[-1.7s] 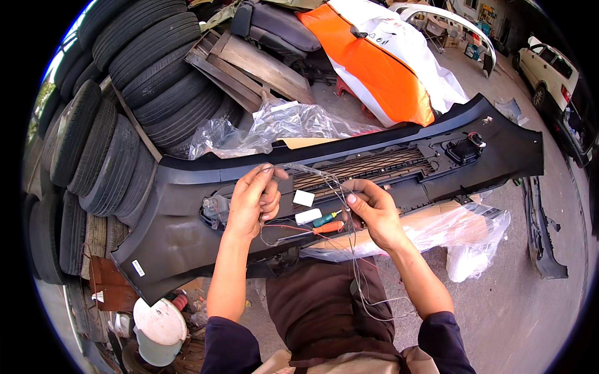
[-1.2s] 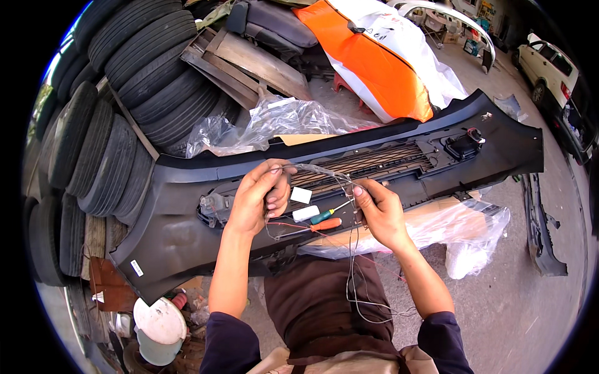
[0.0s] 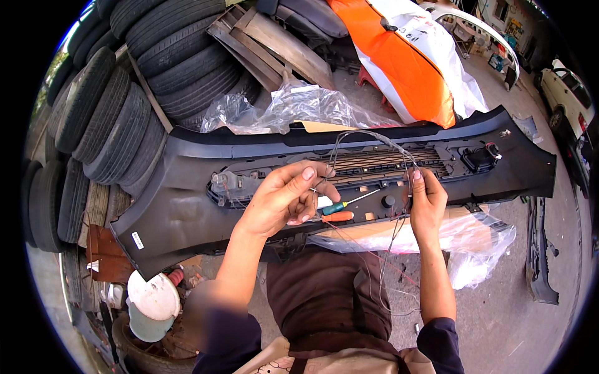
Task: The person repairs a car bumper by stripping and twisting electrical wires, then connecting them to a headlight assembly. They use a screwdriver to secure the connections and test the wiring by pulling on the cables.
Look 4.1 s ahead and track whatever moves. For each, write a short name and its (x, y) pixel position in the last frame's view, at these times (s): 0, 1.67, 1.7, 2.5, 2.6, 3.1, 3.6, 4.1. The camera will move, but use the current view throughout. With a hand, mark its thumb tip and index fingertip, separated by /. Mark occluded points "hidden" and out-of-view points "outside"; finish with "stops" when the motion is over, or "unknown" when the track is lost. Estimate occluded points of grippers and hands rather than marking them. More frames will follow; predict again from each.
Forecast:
bundle of thin red and grey electrical wires: (388, 143) (351, 192) (350, 192) (344, 217) (345, 217) (354, 217) (359, 227) (351, 225)
strip of black electrical tape: (388, 141) (337, 174) (336, 174) (350, 203) (351, 203) (357, 210) (368, 226) (359, 218)
left hand: (308, 165)/(330, 174) (354, 186)/(359, 191) (355, 187)/(360, 193) (335, 208)/(335, 236) (337, 208)/(340, 235) (347, 215)/(352, 220) (352, 220)/(358, 227) (357, 218)/(354, 223)
right hand: (417, 171)/(406, 175) (384, 221)/(389, 208) (384, 223)/(389, 210) (358, 212)/(358, 207) (356, 213)/(357, 210) (358, 216)/(359, 216) (364, 215)/(366, 210) (366, 225)/(365, 215)

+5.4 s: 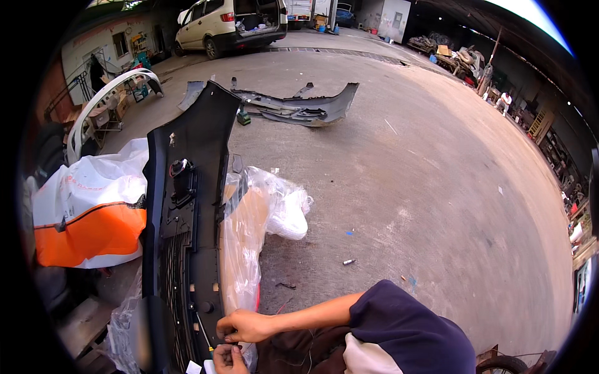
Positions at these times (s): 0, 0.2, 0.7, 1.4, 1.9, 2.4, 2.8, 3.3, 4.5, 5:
bundle of thin red and grey electrical wires: (232, 346) (228, 346) (224, 349) (235, 353) (216, 347) (223, 361) (218, 356) (216, 358) (244, 355) (197, 366)
strip of black electrical tape: hidden hidden hidden (209, 357) (191, 364) (218, 366) (200, 361) (191, 364) (181, 291) (228, 349)
left hand: (231, 348)/(228, 348) (223, 350)/(221, 346) (216, 354)/(222, 355) (218, 359)/(228, 360) (220, 353)/(224, 352) (204, 367)/(213, 352) (201, 364)/(218, 358) (198, 365)/(219, 355) (229, 362)/(244, 362) (187, 367)/(191, 358)
right hand: (227, 341)/(226, 336) (215, 337)/(212, 333) (218, 335)/(213, 331) (223, 334)/(216, 332) (216, 338)/(214, 332) (240, 361)/(234, 359) (230, 347)/(230, 348) (221, 340)/(222, 345) (214, 239)/(217, 242) (282, 254)/(277, 243)

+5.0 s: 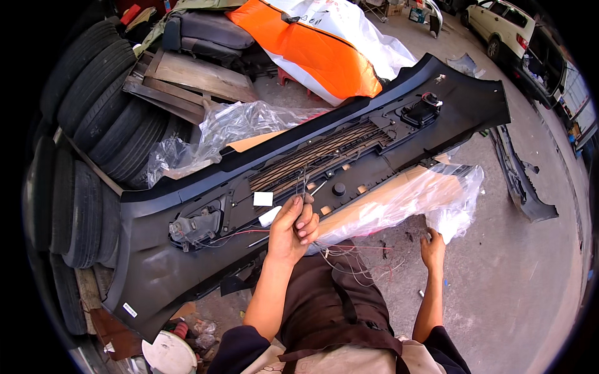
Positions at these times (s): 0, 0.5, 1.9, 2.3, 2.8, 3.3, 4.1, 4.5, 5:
bundle of thin red and grey electrical wires: (304, 208) (285, 230) (307, 216) (325, 220) (289, 211) (281, 207) (285, 212) (286, 212) (292, 212)
left hand: (295, 197)/(311, 198) (252, 180)/(266, 170) (294, 213)/(297, 203) (315, 224)/(318, 215) (240, 206)/(252, 204) (226, 210)/(239, 205) (249, 221)/(260, 211) (277, 224)/(276, 208) (265, 215)/(271, 211)
right hand: (423, 234)/(429, 226) (318, 247)/(314, 245) (341, 240)/(333, 223) (334, 226)/(328, 230) (342, 213)/(344, 211) (349, 215)/(349, 208) (326, 234)/(325, 203) (293, 225)/(291, 215) (321, 200)/(311, 189)

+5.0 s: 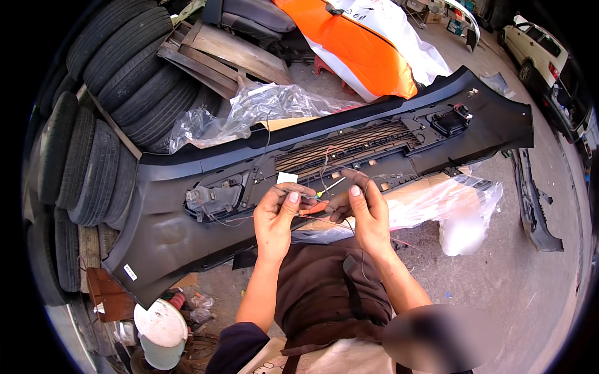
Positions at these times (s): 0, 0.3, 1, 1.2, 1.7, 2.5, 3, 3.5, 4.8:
bundle of thin red and grey electrical wires: (323, 194) (337, 209) (343, 210) (342, 210) (341, 207) (375, 208) (381, 206) (382, 225) (388, 242)
left hand: (296, 193)/(302, 190) (265, 188)/(273, 182) (254, 190)/(262, 184) (254, 190)/(262, 184) (308, 191)/(311, 189) (362, 223)/(369, 197) (346, 222)/(349, 212) (356, 243)/(357, 233) (355, 255)/(355, 249)
right hand: (354, 187)/(344, 175) (400, 175)/(392, 159) (424, 183)/(418, 165) (424, 183)/(417, 165) (375, 197)/(366, 185) (379, 195)/(368, 193) (425, 178)/(412, 176) (432, 181)/(419, 181) (434, 184)/(423, 185)

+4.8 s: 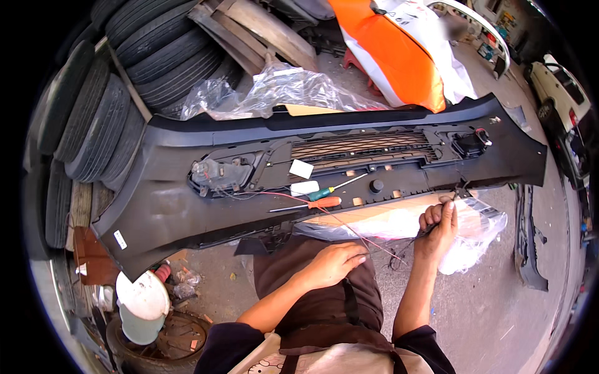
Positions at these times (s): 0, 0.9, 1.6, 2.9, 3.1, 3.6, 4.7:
bundle of thin red and grey electrical wires: (398, 251) (382, 253) (368, 245) (347, 229) (347, 226) (340, 220) (309, 214)
left hand: (364, 258)/(363, 251) (345, 267)/(345, 263) (341, 258)/(340, 257) (228, 196)/(226, 196) (232, 196)/(230, 197) (234, 198)/(234, 198) (233, 196)/(237, 197)
right hand: (452, 202)/(441, 201) (440, 201)/(431, 197) (387, 207)/(380, 204) (377, 201)/(370, 201) (375, 200)/(369, 200) (373, 200)/(366, 200) (345, 224)/(344, 222)

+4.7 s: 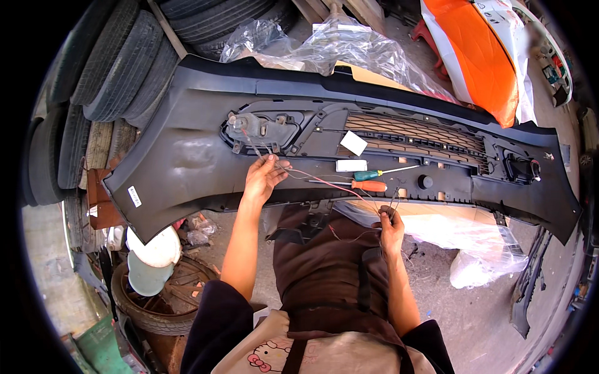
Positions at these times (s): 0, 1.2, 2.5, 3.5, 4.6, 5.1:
bundle of thin red and grey electrical wires: (351, 194) (351, 191) (320, 191) (418, 168) (415, 151) (415, 151)
left hand: (271, 156)/(276, 157) (273, 156)/(277, 157) (260, 162)/(263, 164) (267, 180)/(271, 178) (238, 188)/(250, 178) (242, 188)/(254, 180)
right hand: (383, 213)/(382, 209) (392, 215)/(390, 213) (360, 223)/(361, 215) (382, 178)/(397, 155) (368, 229)/(368, 224) (379, 242)/(379, 236)

